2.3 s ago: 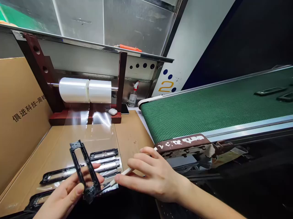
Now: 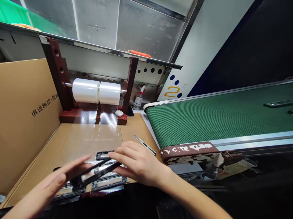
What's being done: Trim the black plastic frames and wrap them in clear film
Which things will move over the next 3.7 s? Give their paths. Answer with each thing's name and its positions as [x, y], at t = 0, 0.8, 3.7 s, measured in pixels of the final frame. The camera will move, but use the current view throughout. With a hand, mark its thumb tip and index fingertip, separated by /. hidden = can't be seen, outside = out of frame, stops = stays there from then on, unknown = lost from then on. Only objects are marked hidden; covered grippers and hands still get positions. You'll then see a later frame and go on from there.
black plastic frame: [95, 172] [89, 150] hidden
left hand: [70, 174]/[86, 161] [58, 148]/[63, 135] unknown
right hand: [111, 169]/[109, 155] [98, 158]/[99, 145] unknown

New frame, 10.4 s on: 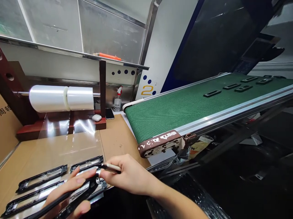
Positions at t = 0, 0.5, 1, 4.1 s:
black plastic frame: hidden hidden [82, 171] [10, 4]
white and silver utility knife: [111, 168] [123, 143] stops
right hand: [102, 175]/[112, 180] [126, 146]/[122, 141] [99, 166]/[97, 155] [101, 27]/outside

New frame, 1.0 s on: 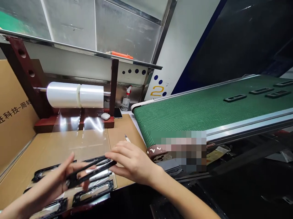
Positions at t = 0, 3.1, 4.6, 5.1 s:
black plastic frame: [91, 170] hidden [52, 204] hidden

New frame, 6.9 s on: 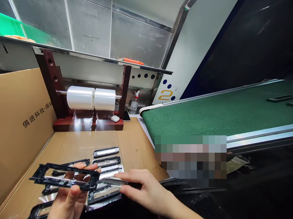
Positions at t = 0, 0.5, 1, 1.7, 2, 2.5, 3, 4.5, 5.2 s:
black plastic frame: [65, 177] [79, 166] [81, 181] [74, 147] [74, 154] [78, 152] stops
white and silver utility knife: [117, 181] [137, 152] [144, 143] [144, 143] [144, 143] [144, 143] [140, 143] [104, 181] [135, 174]
left hand: [78, 180]/[81, 164] [86, 167]/[90, 158] [61, 160]/[82, 163] [61, 140]/[69, 144] [63, 140]/[71, 146] [71, 161]/[76, 149] [73, 165]/[77, 151] [90, 196]/[97, 170] [89, 194]/[97, 169]
right hand: [120, 190]/[112, 179] [137, 155]/[132, 152] [105, 169]/[101, 159] [95, 153]/[95, 142] [87, 158]/[88, 149] [88, 155]/[90, 145] [142, 143]/[142, 143] [107, 184]/[102, 181] [138, 175]/[135, 174]

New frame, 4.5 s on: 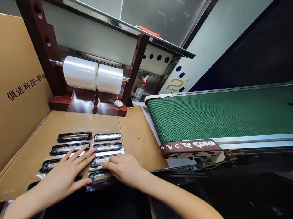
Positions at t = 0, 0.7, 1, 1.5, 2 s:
white and silver utility knife: [105, 165] [137, 162] [121, 153] [110, 151] [131, 150]
left hand: [89, 177]/[97, 154] [88, 175]/[97, 153] [90, 161]/[95, 143] stops
right hand: [108, 169]/[103, 165] [140, 163]/[136, 161] [124, 154]/[120, 151] [110, 153]/[107, 151] [134, 150]/[132, 148]

